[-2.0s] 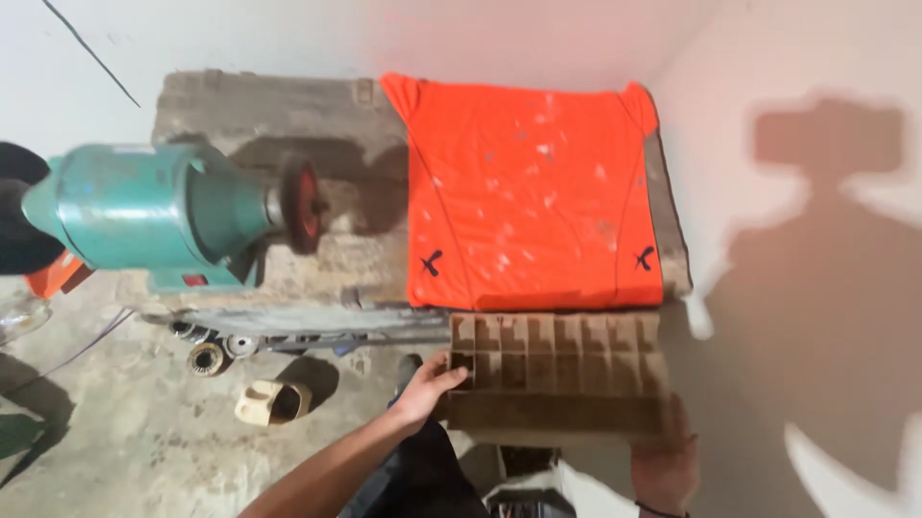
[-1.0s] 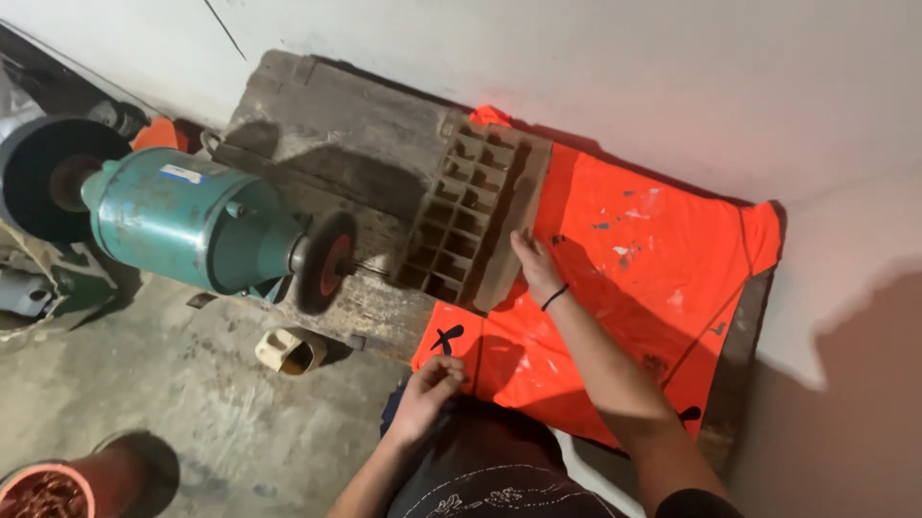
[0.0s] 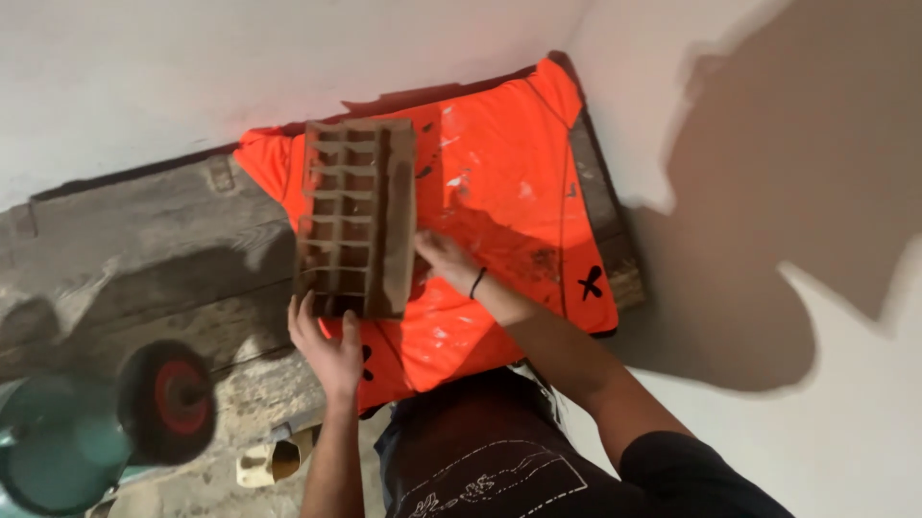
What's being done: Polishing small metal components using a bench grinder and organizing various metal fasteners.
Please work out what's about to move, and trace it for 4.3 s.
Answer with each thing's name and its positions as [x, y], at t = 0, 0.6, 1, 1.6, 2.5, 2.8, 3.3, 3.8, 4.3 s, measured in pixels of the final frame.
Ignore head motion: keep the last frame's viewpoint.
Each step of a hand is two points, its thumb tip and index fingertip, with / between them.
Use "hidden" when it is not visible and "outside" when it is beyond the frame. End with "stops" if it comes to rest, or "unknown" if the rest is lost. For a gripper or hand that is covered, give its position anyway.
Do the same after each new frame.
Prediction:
brown compartment tray: [354, 219] [479, 148] [495, 114] [560, 162] [473, 263] [457, 305] [502, 469] outside outside
left hand: [349, 315]/[308, 295] [418, 330]/[396, 299] [413, 335]/[383, 301] [411, 334]/[381, 304] [374, 341]/[386, 317] [335, 385]/[342, 363] [398, 425]/[395, 383] outside/[487, 502] [475, 484]/[473, 477]
right hand: [415, 238]/[407, 241] [506, 199]/[502, 191] [488, 169]/[488, 169] [531, 231]/[537, 212] [497, 329]/[495, 330] [562, 269]/[537, 247] outside outside outside

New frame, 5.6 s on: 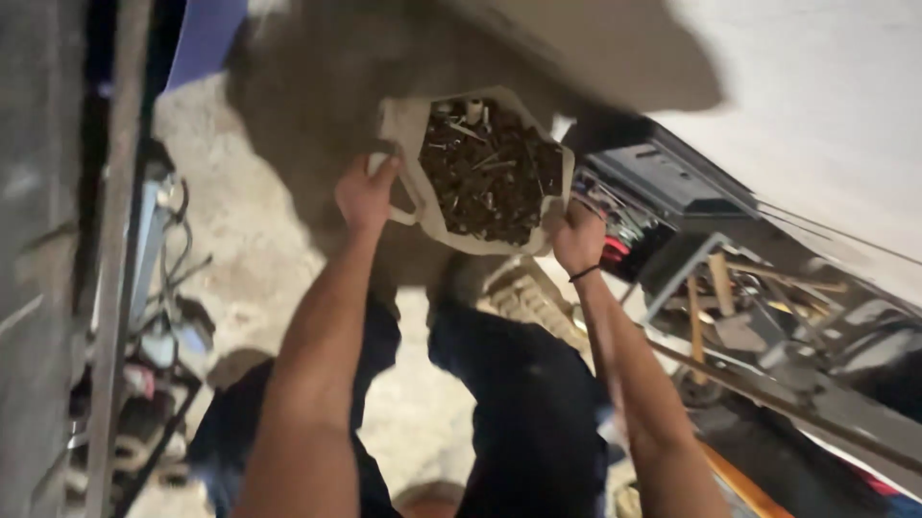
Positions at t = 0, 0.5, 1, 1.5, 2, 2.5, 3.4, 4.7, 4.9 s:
cut-open white plastic jug: [475, 170] outside hidden hidden hidden hidden hidden hidden hidden
pile of rusty metal fasteners: [487, 170] outside hidden hidden hidden hidden hidden hidden hidden
left hand: [395, 160]/[380, 155] outside unknown
right hand: [552, 207]/[553, 213] outside unknown

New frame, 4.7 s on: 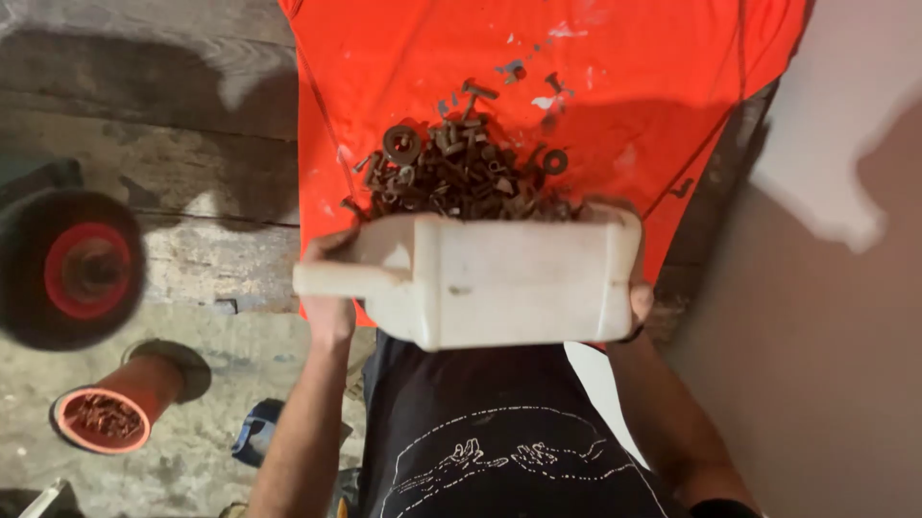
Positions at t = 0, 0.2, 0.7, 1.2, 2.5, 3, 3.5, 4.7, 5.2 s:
cut-open white plastic jug: [483, 279] [486, 301] [492, 270] [489, 315] [482, 364] [478, 376] [470, 375] [436, 404] [517, 454]
pile of rusty metal fasteners: [458, 176] [456, 181] [461, 154] [467, 174] [485, 209] [476, 203] stops
left hand: [352, 256]/[349, 234] [357, 271]/[359, 254] [355, 251]/[359, 244] [355, 288]/[365, 274] [388, 354]/[373, 324] [376, 367]/[344, 298] [360, 359]/[354, 302] [343, 412]/[323, 356] [469, 502]/[437, 431]
right hand: [611, 254]/[584, 222] [620, 262]/[592, 222] [634, 309]/[612, 262] [637, 324]/[610, 257] [541, 436]/[594, 409] [519, 462]/[574, 445] [517, 477]/[587, 454] [526, 377]/[510, 348] [581, 418]/[558, 387]

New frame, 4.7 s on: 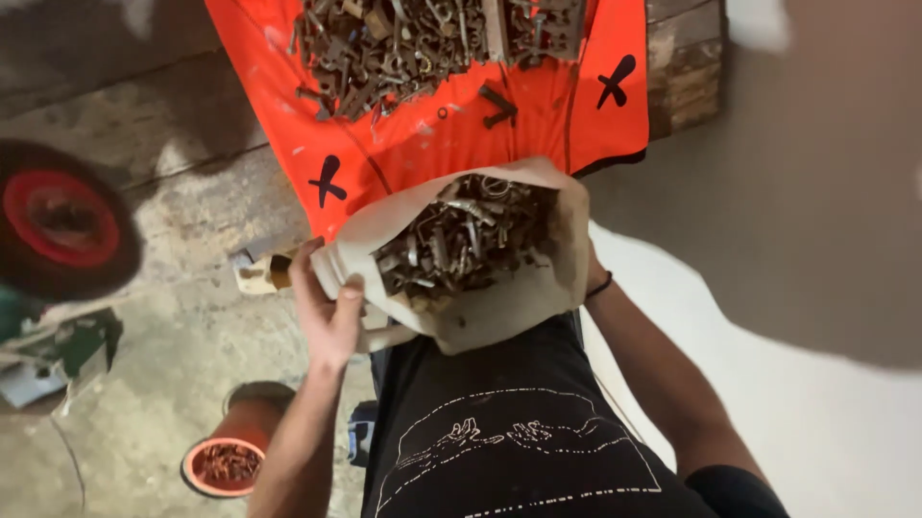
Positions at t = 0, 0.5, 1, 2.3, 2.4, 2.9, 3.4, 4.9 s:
cut-open white plastic jug: [458, 256] [565, 279] [548, 289] [423, 371] [425, 363] [457, 276] [518, 257] [505, 323]
left hand: [356, 284]/[320, 246] [519, 313]/[456, 256] [502, 318]/[434, 265] [346, 339]/[335, 297] [357, 332]/[344, 294] [432, 269]/[415, 250] [508, 228]/[507, 214] [313, 285]/[320, 265]
right hand: [546, 196]/[518, 179] [632, 234]/[594, 217] [635, 237]/[598, 225] [524, 387]/[486, 349] [501, 384]/[473, 362] [474, 303]/[473, 295] [523, 288]/[524, 285] [503, 255]/[510, 234]

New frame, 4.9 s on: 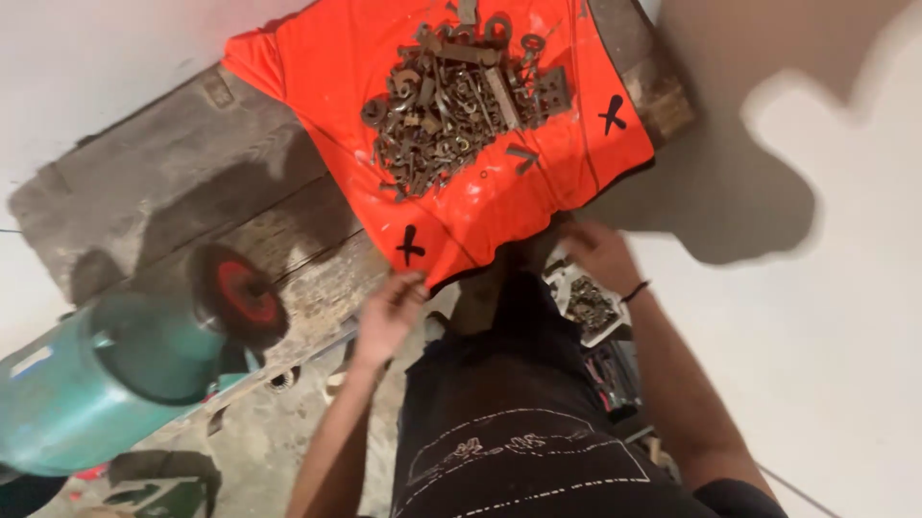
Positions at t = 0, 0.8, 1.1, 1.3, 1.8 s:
bright orange shirt cloth: [454, 108] [459, 81] [462, 71] [466, 73] [465, 86]
left hand: [421, 296]/[422, 281] [396, 223]/[364, 231] [405, 237]/[380, 232] [402, 246]/[389, 234] [414, 264]/[412, 255]
right hand: [567, 243]/[568, 228] [588, 80]/[608, 67] [611, 74]/[620, 78] [634, 74]/[637, 83] [654, 79]/[664, 79]

